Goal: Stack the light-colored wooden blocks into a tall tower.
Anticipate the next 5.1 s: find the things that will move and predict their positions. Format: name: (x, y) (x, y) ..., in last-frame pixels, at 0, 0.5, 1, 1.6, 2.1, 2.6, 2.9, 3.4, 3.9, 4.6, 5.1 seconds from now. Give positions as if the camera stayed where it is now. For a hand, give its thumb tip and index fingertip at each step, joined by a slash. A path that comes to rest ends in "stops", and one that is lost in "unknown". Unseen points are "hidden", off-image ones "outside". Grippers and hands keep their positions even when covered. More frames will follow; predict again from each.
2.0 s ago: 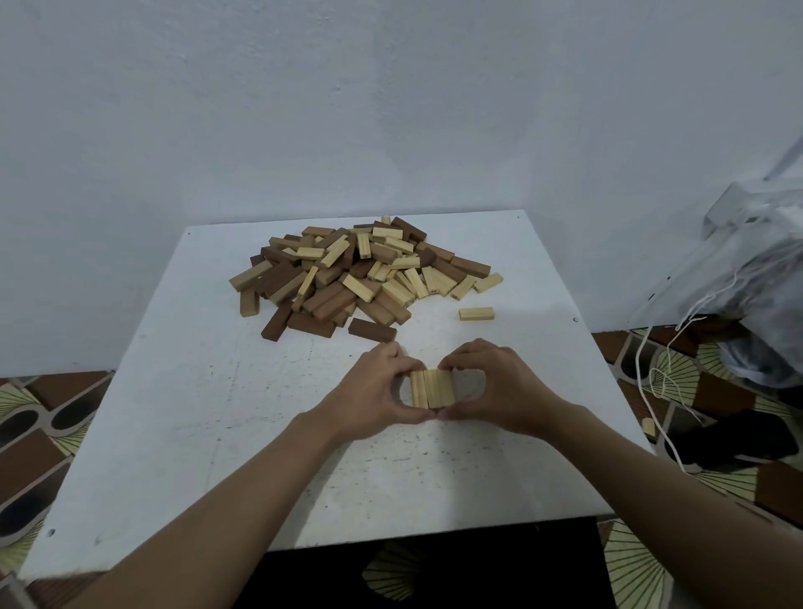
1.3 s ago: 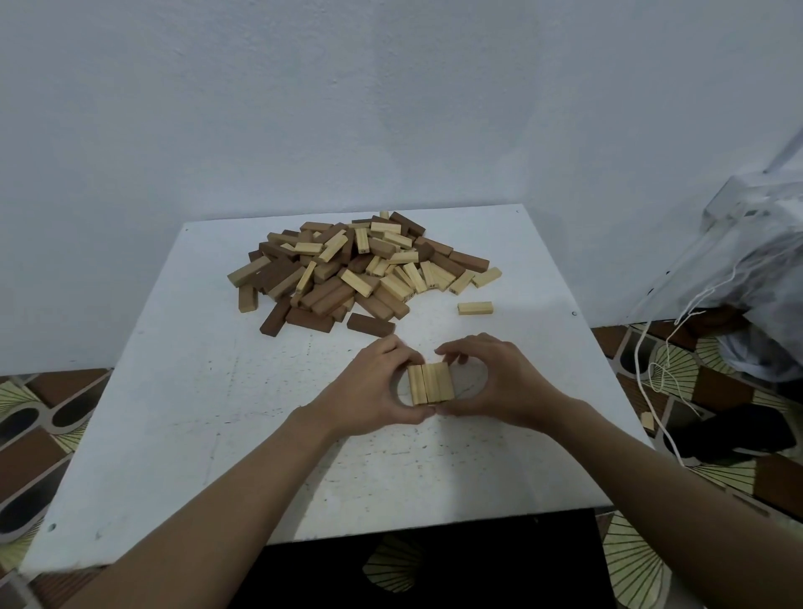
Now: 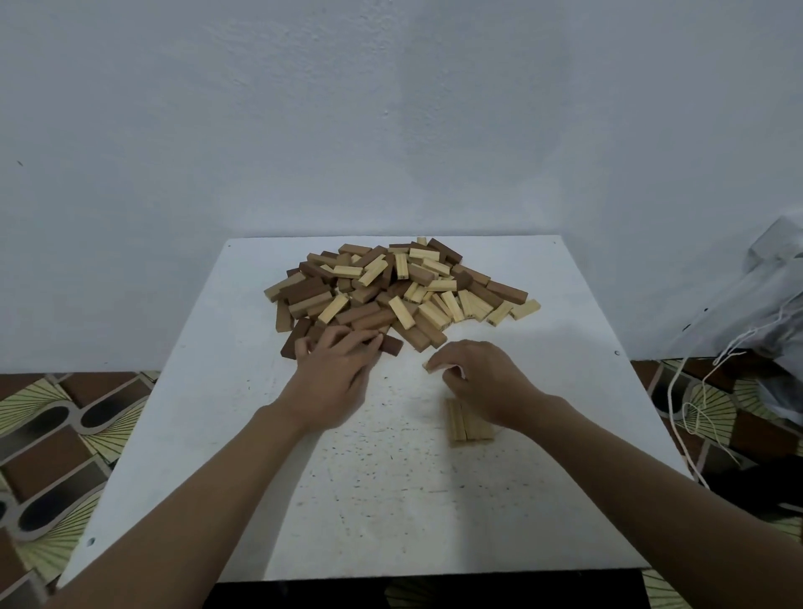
light wooden block: (434, 365) (386, 375) (333, 371) (336, 380) (329, 380) (326, 382) (327, 382) (332, 382) (341, 385) (355, 382) (356, 389)
light wooden block: (401, 313) (397, 310) (390, 333) (373, 383) (373, 383) (373, 383) (373, 383) (373, 383) (398, 377) (395, 381) (385, 394)
light wooden block: (334, 308) (334, 308) (334, 308) (334, 308) (333, 315) (331, 318) (329, 289) (387, 378) (376, 380) (376, 380) (371, 392)
left hand: (365, 362)/(380, 342) (365, 403)/(381, 377) (344, 386)/(338, 391) (340, 384)/(341, 364) (340, 383)/(336, 363) (347, 390)/(336, 364) (343, 392)/(335, 365) (352, 395)/(340, 367) (353, 400)/(347, 364) (386, 400)/(375, 358) (368, 417)/(371, 369)
right hand: (446, 366)/(426, 365) (408, 327)/(398, 313) (406, 336)/(405, 341) (349, 309)/(343, 304) (333, 304)/(339, 308) (333, 314)/(332, 306) (328, 292)/(326, 285) (386, 387)/(374, 378) (404, 377)/(391, 374) (399, 391)/(387, 364) (385, 407)/(374, 373)

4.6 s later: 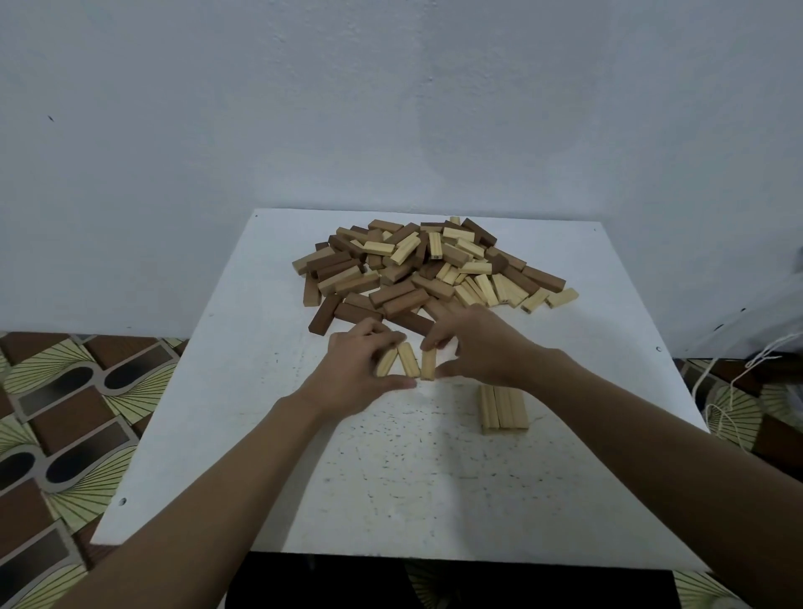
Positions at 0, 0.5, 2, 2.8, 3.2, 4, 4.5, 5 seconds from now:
light wooden block: (428, 363) (417, 375) (388, 386) stops
light wooden block: (408, 359) (403, 372) (390, 373) stops
left hand: (417, 382)/(406, 338) (399, 398)/(403, 349) (381, 395)/(382, 344) (383, 395)/(381, 353) (382, 395)/(380, 353) (383, 395)/(376, 346) (352, 367)/(362, 343) (361, 373)/(363, 343)
right hand: (432, 374)/(420, 345) (417, 389)/(406, 354) (396, 394)/(401, 350) (399, 393)/(404, 353) (399, 395)/(404, 354) (396, 393)/(400, 353) (429, 378)/(437, 356) (416, 380)/(431, 354)

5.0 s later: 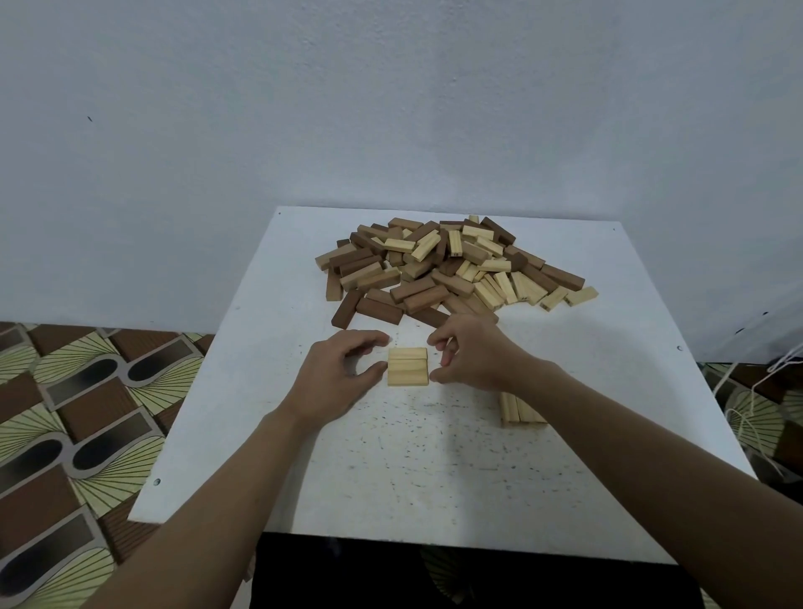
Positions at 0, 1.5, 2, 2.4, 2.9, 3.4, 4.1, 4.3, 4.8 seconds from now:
light wooden block: (408, 354) (408, 354) (417, 342) (502, 349) (528, 376) (523, 380) stops
light wooden block: (408, 378) (408, 377) (420, 366) (503, 375) (528, 403) (524, 407) stops
light wooden block: (408, 365) (408, 366) (418, 354) (503, 362) (528, 390) stops
left hand: (383, 365)/(385, 337) (399, 385)/(397, 339) (409, 376)/(406, 327) (491, 383)/(489, 330) (516, 411)/(518, 356) (518, 417)/(512, 362) stops
right hand: (436, 374)/(450, 349) (417, 381)/(412, 341) (433, 379)/(435, 351) (514, 383)/(510, 348) (541, 412)/(533, 369) (533, 416)/(528, 375) (538, 416)/(530, 364) (535, 415)/(530, 367) (532, 414)/(528, 371)

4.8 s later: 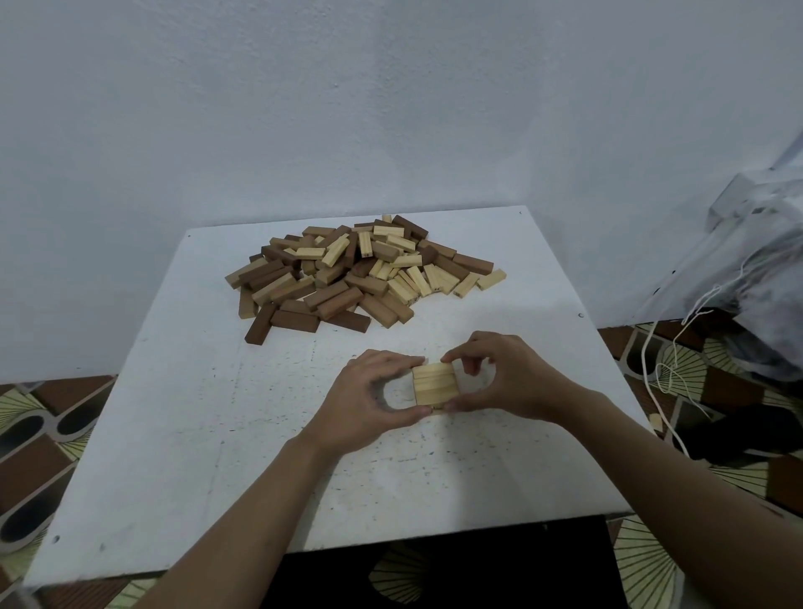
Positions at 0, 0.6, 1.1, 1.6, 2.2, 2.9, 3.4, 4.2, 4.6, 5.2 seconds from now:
left hand: (431, 408)/(424, 356) (438, 409)/(427, 352) (441, 413)/(433, 363) (440, 421)/(431, 354) (447, 415)/(437, 364) (445, 418)/(441, 367) (408, 364)/(394, 338) (410, 373)/(421, 358) (403, 377)/(416, 362) (416, 415)/(407, 361)
right hand: (441, 400)/(438, 359) (443, 407)/(438, 360) (443, 407)/(439, 364) (448, 412)/(443, 351) (443, 415)/(442, 374) (445, 418)/(443, 384) (484, 353)/(467, 342) (486, 360)/(447, 349) (482, 357)/(456, 347) (462, 416)/(460, 359)

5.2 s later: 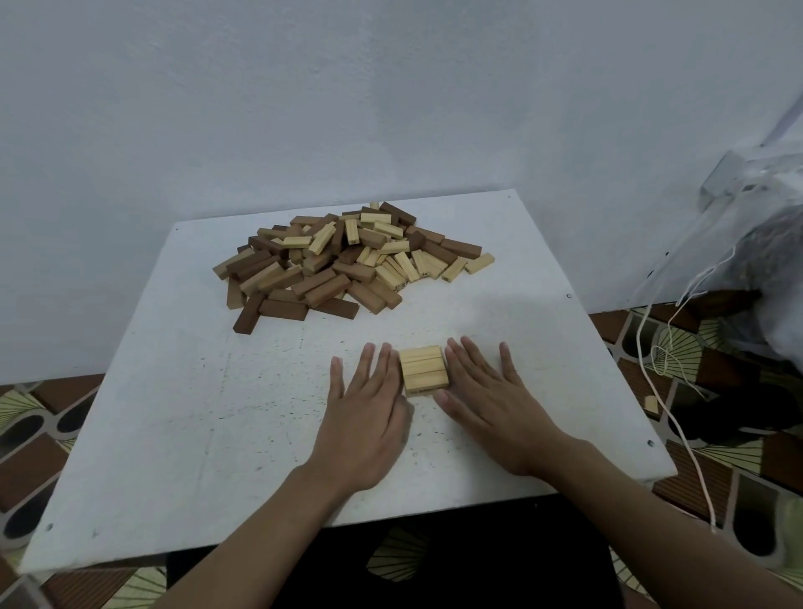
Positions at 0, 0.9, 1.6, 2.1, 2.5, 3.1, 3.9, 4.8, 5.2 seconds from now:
light wooden block: hidden hidden hidden hidden (353, 267) (310, 368) (310, 372) (311, 360) (321, 365)
light wooden block: (406, 266) (406, 266) (406, 266) (426, 272) (438, 275) (359, 356) (347, 363) stops
light wooden block: hidden hidden hidden hidden hidden (413, 265) (408, 263) (360, 350) (352, 359)
left hand: (402, 396)/(394, 345) (404, 397)/(395, 344) (360, 296)/(371, 279) (386, 275)/(388, 275) (334, 248)/(347, 262) (299, 339)/(306, 350) (305, 346)/(316, 345) (323, 363)/(321, 340) (327, 381)/(325, 347)
right hand: (445, 395)/(446, 342) (443, 401)/(446, 341) (407, 283)/(406, 279) (435, 283)/(425, 278) (435, 281)/(427, 263) (369, 353)/(344, 351) (424, 271)/(419, 273) (346, 371)/(344, 342) (340, 380)/(343, 338)

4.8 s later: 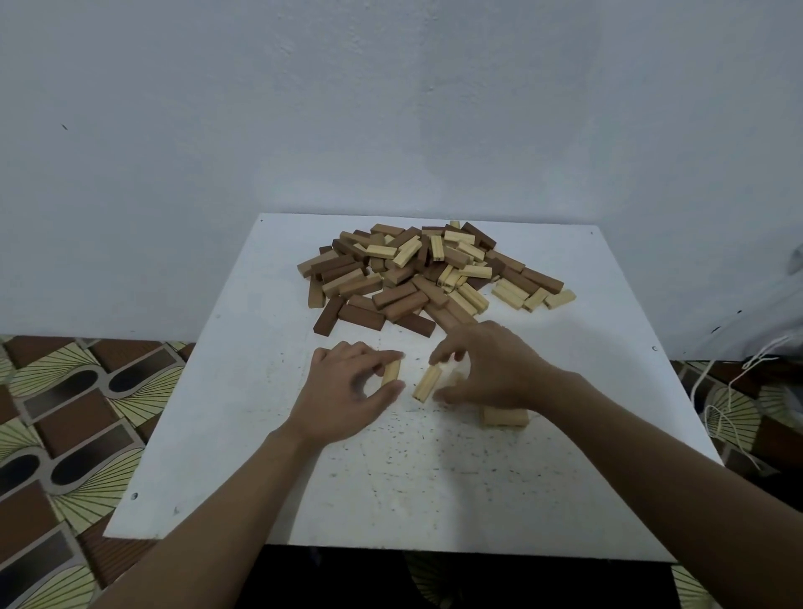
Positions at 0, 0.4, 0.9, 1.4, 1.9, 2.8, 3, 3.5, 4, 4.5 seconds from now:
light wooden block: (390, 373) (400, 380) (399, 382) (399, 383) (397, 385) (469, 363) (495, 379) (495, 393) stops
light wooden block: (427, 383) (425, 382) (413, 385) (412, 384) (411, 386) (483, 364) (509, 380) (509, 394) stops
light wooden block: (454, 375) (440, 383) (427, 388) (427, 386) (425, 385) (499, 364) (526, 381) (526, 395) stops
left hand: (404, 379)/(401, 354) (405, 397)/(404, 363) (414, 406)/(406, 352) (415, 404)/(406, 365) (418, 408)/(403, 368) (496, 389)/(478, 346) (524, 408)/(504, 365) (530, 425)/(504, 379) (518, 423)/(498, 378) (515, 433)/(502, 365)
right hand: (429, 392)/(427, 362) (419, 400)/(422, 356) (425, 387)/(423, 340) (416, 409)/(418, 373) (415, 411)/(413, 373) (481, 392)/(477, 341) (506, 406)/(500, 357) (506, 418)/(501, 369) (504, 415)/(500, 372) (511, 423)/(507, 359)

